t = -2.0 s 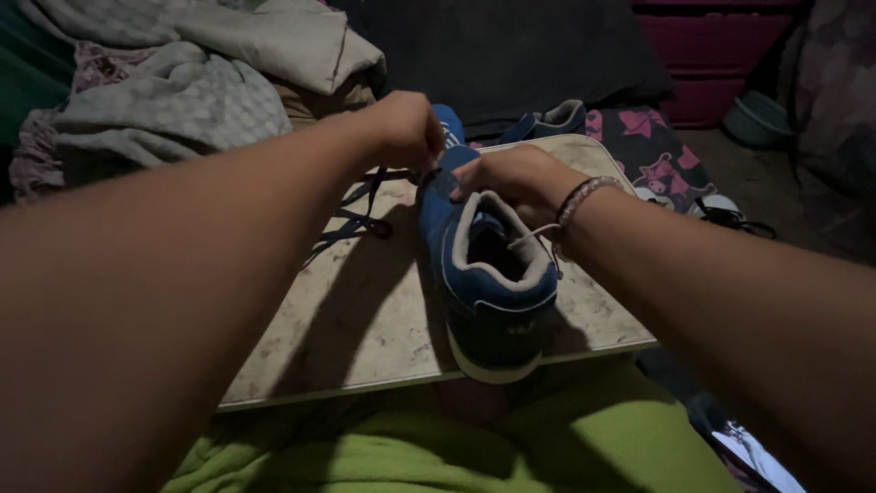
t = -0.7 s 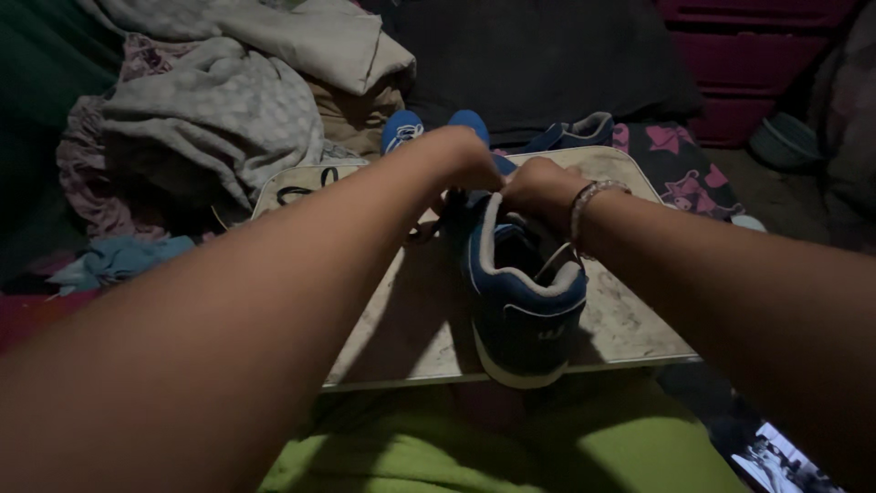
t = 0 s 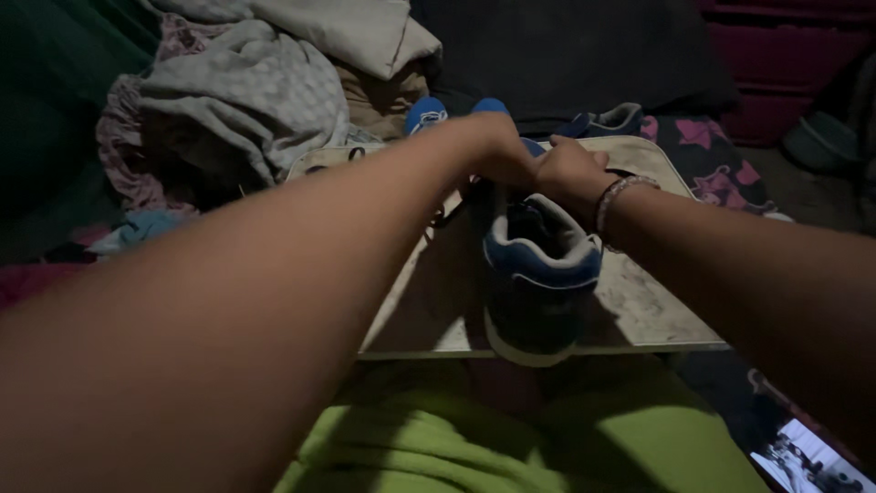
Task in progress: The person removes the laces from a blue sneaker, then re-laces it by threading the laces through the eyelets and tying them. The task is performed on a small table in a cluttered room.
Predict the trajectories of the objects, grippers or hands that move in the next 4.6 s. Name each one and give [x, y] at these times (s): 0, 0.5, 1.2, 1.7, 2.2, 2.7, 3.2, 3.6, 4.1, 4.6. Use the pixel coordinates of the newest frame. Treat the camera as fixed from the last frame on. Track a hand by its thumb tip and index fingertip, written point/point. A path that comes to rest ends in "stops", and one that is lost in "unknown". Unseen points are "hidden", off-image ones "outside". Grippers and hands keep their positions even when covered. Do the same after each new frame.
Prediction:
navy blue sneaker with grey lining: [537, 257] [512, 255] [515, 253] [520, 258] [527, 259] [521, 256] [513, 254] [518, 255] stops
dark shoelace: [441, 216] [430, 212] [443, 212] [439, 215] [355, 174] [369, 149] [346, 164] [353, 164] [352, 167] [351, 175]
left hand: [525, 169]/[516, 170] [485, 169]/[485, 182] [498, 170]/[488, 177] [515, 173]/[505, 187] [523, 170]/[514, 154] [517, 176]/[504, 143] [515, 176]/[499, 150] [517, 158]/[507, 143] [515, 161]/[511, 153] [498, 145]/[494, 141]
right hand: [509, 162]/[525, 159] [497, 204]/[517, 189] [505, 189]/[516, 207] [510, 192]/[531, 204] [528, 154]/[525, 177] [541, 167]/[533, 175] [538, 167]/[542, 166] [528, 178]/[541, 182] [532, 186]/[547, 190] [514, 180]/[523, 173]

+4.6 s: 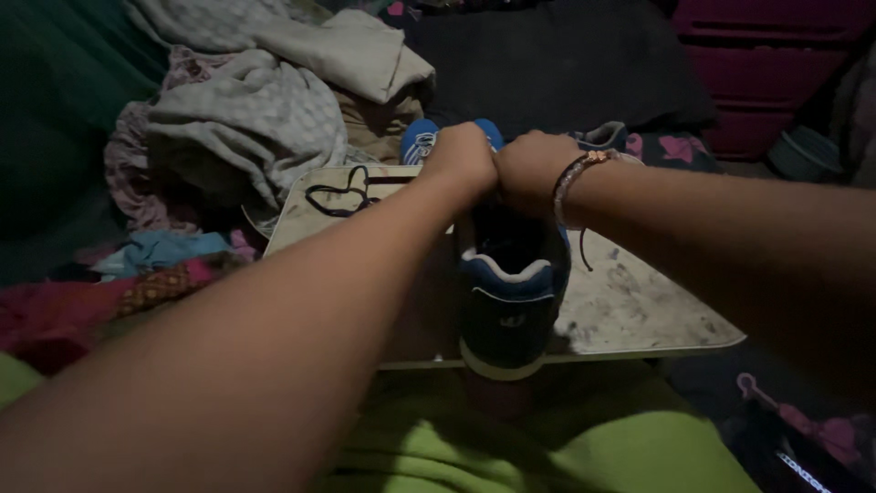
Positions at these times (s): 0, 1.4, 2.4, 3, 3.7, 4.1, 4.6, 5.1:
dark shoelace: [345, 194] [360, 196] [363, 198] [361, 195] [364, 198] [369, 192] [440, 183] [469, 175]
left hand: [486, 161]/[482, 157] [521, 154]/[518, 158] [523, 149]/[525, 148] [531, 156]/[524, 152] [531, 152]/[532, 147] [553, 106]/[554, 99] [518, 25]/[511, 31] [536, 131]/[520, 149]
right hand: [502, 194]/[511, 187] [522, 162]/[517, 164] [532, 142]/[524, 150] [534, 154]/[532, 148] [498, 199]/[564, 180] [478, 234]/[562, 162] [482, 210]/[570, 148] [485, 191]/[550, 185]

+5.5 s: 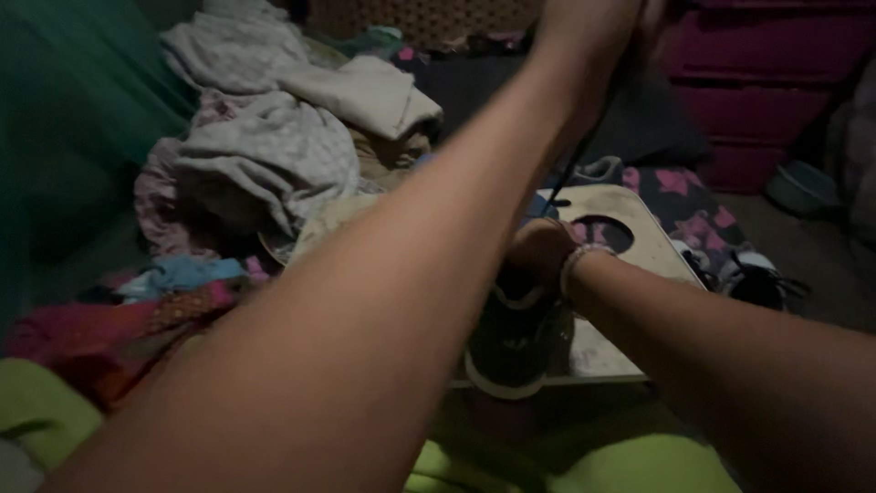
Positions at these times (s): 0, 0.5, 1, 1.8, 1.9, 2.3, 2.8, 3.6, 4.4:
navy blue sneaker with grey lining: [516, 301] [503, 297] [511, 298] [505, 295] [512, 295] [520, 304] [504, 292] [498, 305] [496, 302]
dark shoelace: [564, 178] [471, 217] [533, 208] [510, 213] [512, 210] [519, 214] [436, 264] [438, 264] [424, 310]
left hand: outside/[631, 25] [503, 212]/[458, 178] [572, 125]/[567, 168] [507, 229]/[459, 215] [518, 206]/[480, 191] [604, 139]/[585, 152] [512, 75]/[503, 63] [507, 195]/[504, 200] [509, 213]/[500, 203]
right hand: [489, 251]/[494, 257] [490, 247]/[498, 251] [489, 249]/[493, 256] [490, 248]/[491, 256] [489, 247]/[490, 255] [490, 252]/[488, 260] [514, 211]/[518, 230] [527, 207]/[523, 210] [555, 215]/[544, 219]

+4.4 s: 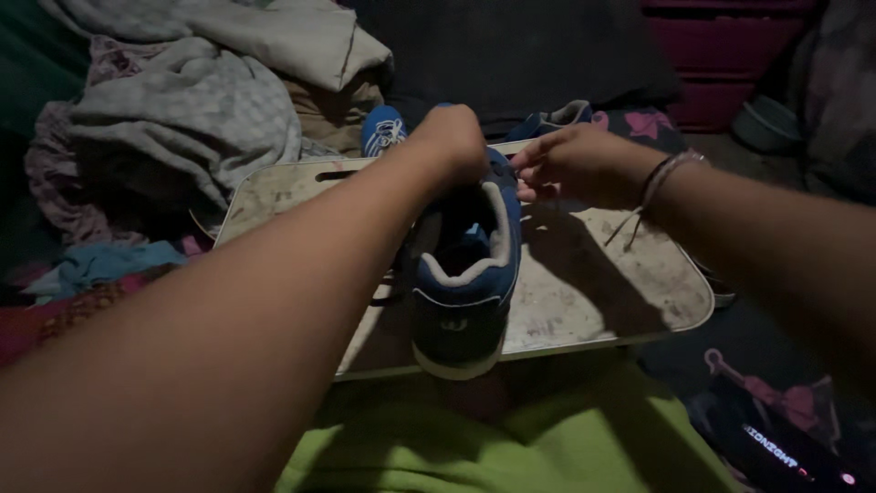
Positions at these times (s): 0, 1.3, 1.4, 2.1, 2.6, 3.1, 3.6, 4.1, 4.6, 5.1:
dark shoelace: [391, 281] hidden hidden [352, 231] [345, 237] [464, 192] [474, 184] [479, 200] hidden hidden
left hand: [479, 169]/[468, 158] [485, 156]/[470, 152] [481, 154]/[462, 155] [484, 152]/[479, 152] [482, 169]/[492, 170] [449, 154]/[437, 153] [478, 166]/[476, 151] [469, 138]/[478, 129] [510, 149]/[478, 145] [498, 152]/[506, 146]
right hand: [528, 169]/[516, 174] [503, 167]/[500, 170] [507, 168]/[503, 168] [505, 161]/[524, 164] [525, 166]/[511, 167] [511, 165]/[506, 168] [510, 166]/[516, 166] [529, 168]/[517, 158] [510, 162]/[515, 167] [527, 156]/[512, 161]

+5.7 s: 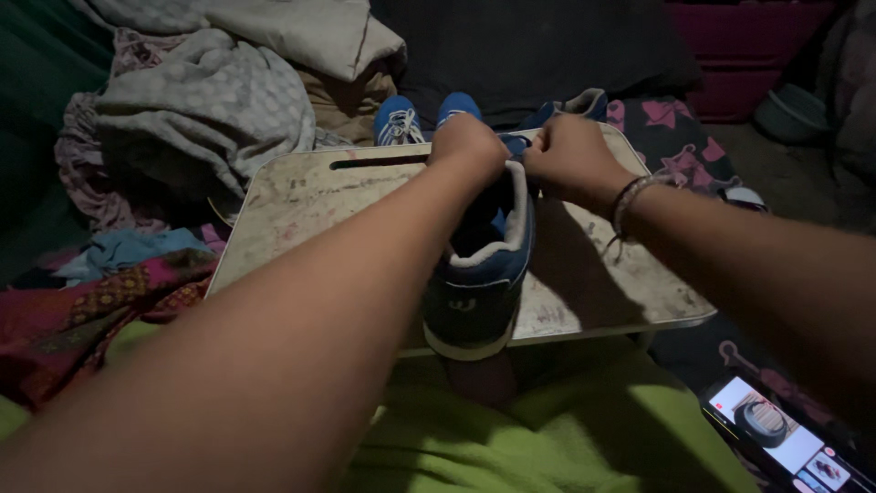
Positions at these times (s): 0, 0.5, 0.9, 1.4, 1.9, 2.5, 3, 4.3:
dark shoelace: hidden hidden hidden hidden hidden [398, 276] [475, 179] [482, 167]
left hand: [499, 148]/[483, 149] [501, 153]/[498, 151] [496, 139]/[486, 146] [496, 151]/[508, 154] [490, 161]/[472, 153] [495, 189]/[483, 180] [450, 150]/[437, 155] [486, 140]/[467, 153]
right hand: [526, 156]/[536, 172] [532, 155]/[529, 174] [536, 159]/[526, 157] [527, 160]/[525, 171] [510, 170]/[516, 160] [505, 169]/[516, 192] [526, 166]/[523, 174] [529, 166]/[519, 180]

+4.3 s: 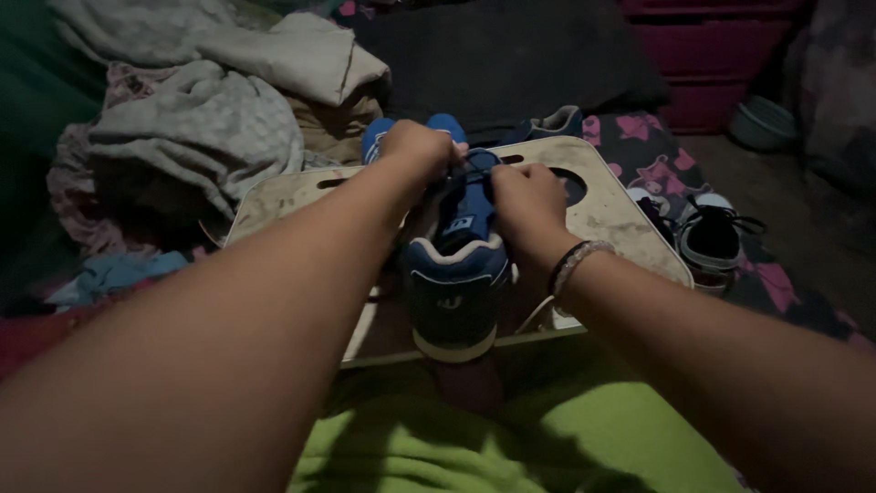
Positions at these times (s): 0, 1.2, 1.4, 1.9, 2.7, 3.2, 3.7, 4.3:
navy blue sneaker with grey lining: [457, 255] [449, 256] [451, 259] [456, 257] [355, 236] stops
dark shoelace: [458, 175] [365, 247] [368, 247] [381, 247] [294, 249] [365, 173] [396, 180] [404, 178]
left hand: [460, 150]/[444, 163] [445, 143]/[447, 167] [450, 181]/[431, 192] [450, 175]/[438, 173] [591, 197]/[573, 185] [669, 266]/[660, 252] [684, 266]/[675, 257] [696, 265]/[687, 255]
right hand: [500, 173]/[493, 186] [484, 180]/[491, 172] [467, 191]/[460, 178] [452, 185]/[457, 183] [609, 231]/[599, 223] [734, 423]/[751, 380] [748, 427]/[764, 397] [772, 402]/[773, 401]

